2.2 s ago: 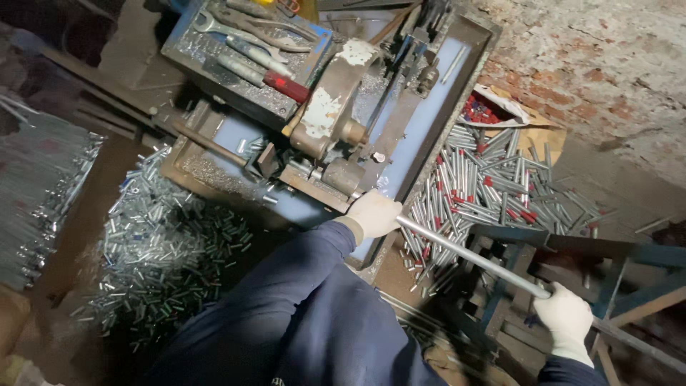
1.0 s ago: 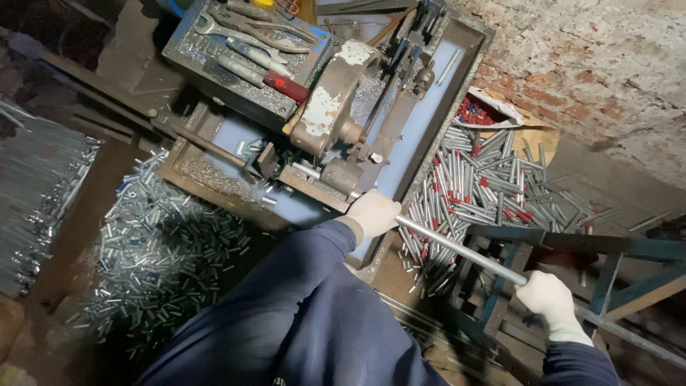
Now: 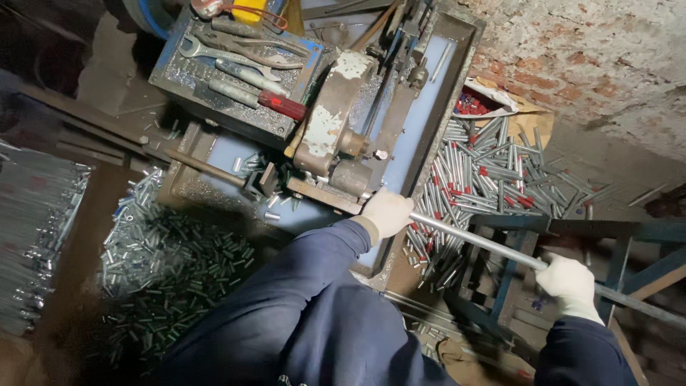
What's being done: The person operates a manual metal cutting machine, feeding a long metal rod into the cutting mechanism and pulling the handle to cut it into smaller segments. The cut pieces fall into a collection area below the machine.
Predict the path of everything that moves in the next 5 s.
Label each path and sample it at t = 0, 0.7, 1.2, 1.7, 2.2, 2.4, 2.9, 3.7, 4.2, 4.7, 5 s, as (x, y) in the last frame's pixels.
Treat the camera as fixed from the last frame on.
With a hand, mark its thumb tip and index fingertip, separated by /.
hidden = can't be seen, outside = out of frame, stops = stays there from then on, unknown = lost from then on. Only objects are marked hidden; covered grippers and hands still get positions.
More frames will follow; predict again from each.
long metal rod: (495, 248) (504, 266) (507, 256) (500, 247) (503, 261) (504, 262) (505, 260) (497, 251) (500, 251) (505, 265) (507, 257)
pivoting metal lever arm with cylindrical rod holder: (378, 155) (375, 170) (379, 160) (380, 156) (375, 166) (375, 166) (376, 163) (377, 158) (378, 158) (377, 167) (377, 161)
right hand: (537, 265)/(543, 259) (511, 275)/(524, 276) (520, 267)/(533, 270) (524, 261)/(529, 261) (553, 291)/(551, 277) (535, 276)/(538, 274) (536, 273)/(537, 277) (539, 266)/(543, 268) (512, 266)/(533, 268) (512, 276)/(529, 277) (518, 270)/(534, 273)

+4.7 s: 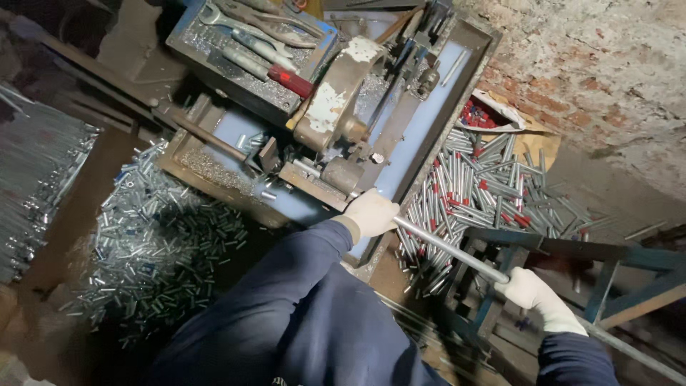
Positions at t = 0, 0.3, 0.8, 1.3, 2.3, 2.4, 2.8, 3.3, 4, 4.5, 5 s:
long metal rod: (488, 270) (491, 264) (488, 254) (484, 269) (483, 268) (480, 266) (481, 265) (482, 261) (484, 253) (488, 271) (490, 259)
left hand: (397, 226)/(389, 216) (399, 219)/(392, 213) (402, 214)/(392, 207) (394, 222)/(386, 215) (393, 219)/(388, 214) (393, 221)/(389, 214) (393, 218)/(388, 213) (398, 218)/(392, 215) (402, 212)/(393, 207) (393, 223)/(388, 217) (399, 213)/(391, 211)
right hand: (494, 284)/(511, 288) (501, 279)/(516, 284) (503, 270)/(505, 268) (542, 307)/(550, 309) (528, 295)/(534, 299) (526, 281)/(531, 299) (522, 285)/(527, 293) (525, 292)/(529, 291) (523, 270)/(538, 285) (500, 283)/(515, 293) (507, 274)/(515, 280)

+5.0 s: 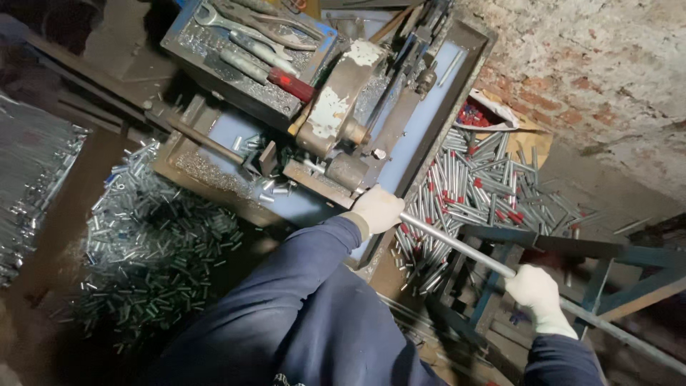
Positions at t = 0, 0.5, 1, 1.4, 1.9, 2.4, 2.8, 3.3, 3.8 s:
long metal rod: (491, 263) (490, 255) (478, 268) (479, 265) (482, 262) (482, 254) (487, 268) (490, 267) (487, 258)
right hand: (507, 277)/(514, 282) (509, 273)/(513, 271) (523, 300)/(535, 302) (515, 290)/(527, 295) (521, 288)/(526, 292) (522, 280)/(522, 278) (498, 270)/(514, 284) (500, 277)/(516, 286) (508, 272)/(515, 277)

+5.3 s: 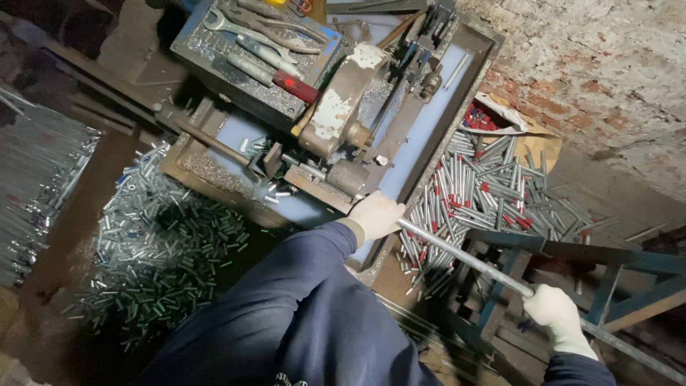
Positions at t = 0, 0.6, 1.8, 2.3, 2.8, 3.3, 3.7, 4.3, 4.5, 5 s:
right hand: (526, 296)/(528, 300) (531, 298)/(539, 304) (498, 285)/(512, 295) (508, 282)/(520, 285) (505, 275)/(511, 271) (528, 298)/(531, 296) (518, 293)/(522, 292) (523, 290)/(525, 291) (526, 288)/(528, 289) (500, 276)/(520, 281)

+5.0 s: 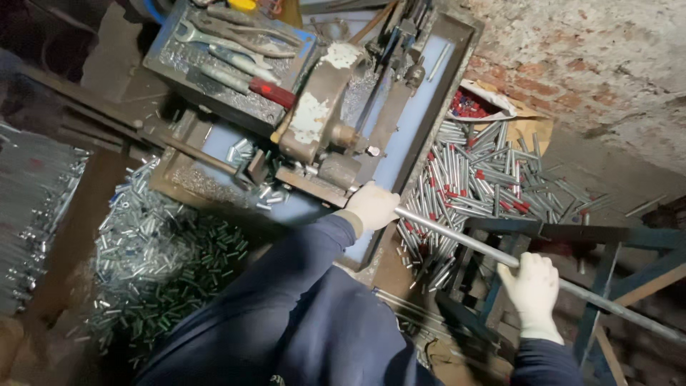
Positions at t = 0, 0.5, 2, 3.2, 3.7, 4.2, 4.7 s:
long metal rod: (489, 251) (492, 265) (488, 263) (486, 258) (484, 248) (489, 264) (492, 260)
left hand: (397, 213)/(390, 211) (396, 230)/(391, 221) (397, 225)/(389, 217) (397, 223)/(391, 217) (401, 217)/(394, 210) (394, 225)/(385, 220) (396, 224)/(390, 215)
right hand: (502, 266)/(523, 270) (504, 279)/(521, 280) (537, 291)/(548, 294) (529, 284)/(533, 287) (526, 266)/(532, 268) (499, 259)/(518, 279) (504, 272)/(519, 278)

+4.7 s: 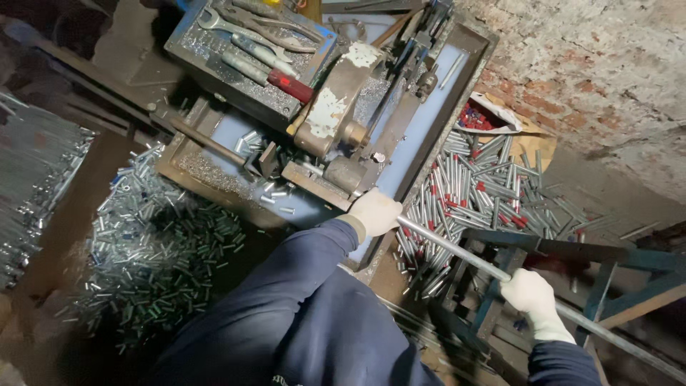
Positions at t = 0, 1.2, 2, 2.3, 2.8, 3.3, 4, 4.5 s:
long metal rod: (489, 268) (481, 269) (486, 268) (487, 266) (478, 257) (485, 260) (491, 267) (486, 258)
right hand: (499, 281)/(514, 288) (517, 293)/(522, 291) (516, 291)/(522, 294) (525, 294)/(528, 295) (525, 293)/(524, 283) (495, 275)/(513, 277) (499, 282)/(515, 286) (504, 276)/(517, 278)

